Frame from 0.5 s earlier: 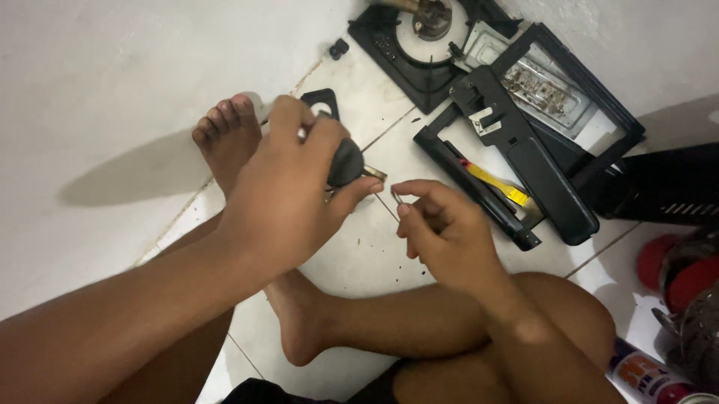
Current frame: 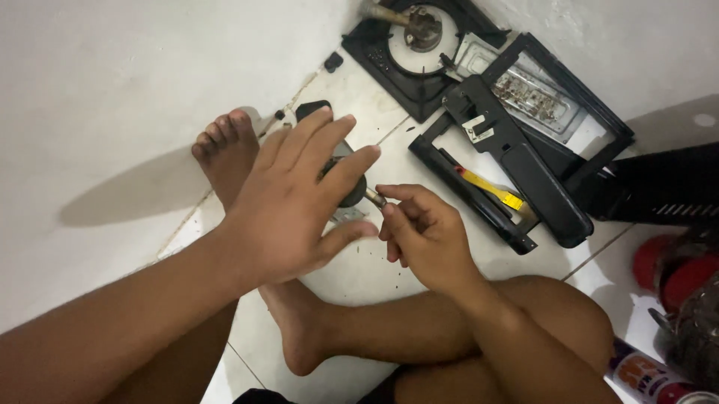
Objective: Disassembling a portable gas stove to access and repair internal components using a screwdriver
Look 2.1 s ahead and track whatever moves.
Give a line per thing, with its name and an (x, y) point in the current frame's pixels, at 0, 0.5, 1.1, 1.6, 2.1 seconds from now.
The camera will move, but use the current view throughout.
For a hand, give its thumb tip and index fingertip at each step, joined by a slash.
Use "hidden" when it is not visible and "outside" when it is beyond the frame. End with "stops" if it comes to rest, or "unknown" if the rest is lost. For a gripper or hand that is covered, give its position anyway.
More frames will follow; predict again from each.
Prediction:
metal gas valve assembly with black knob: (346, 189) (338, 205) (331, 208) (335, 207) (336, 207)
small metal hex key: (386, 204) (381, 201) (373, 206) (369, 202) (368, 204)
left hand: (376, 232)/(369, 152) (336, 239)/(337, 173) (333, 246)/(346, 195) (338, 244)/(333, 208) (340, 240)/(336, 205)
right hand: (386, 214)/(378, 193) (386, 214)/(376, 194) (384, 226)/(368, 200) stops

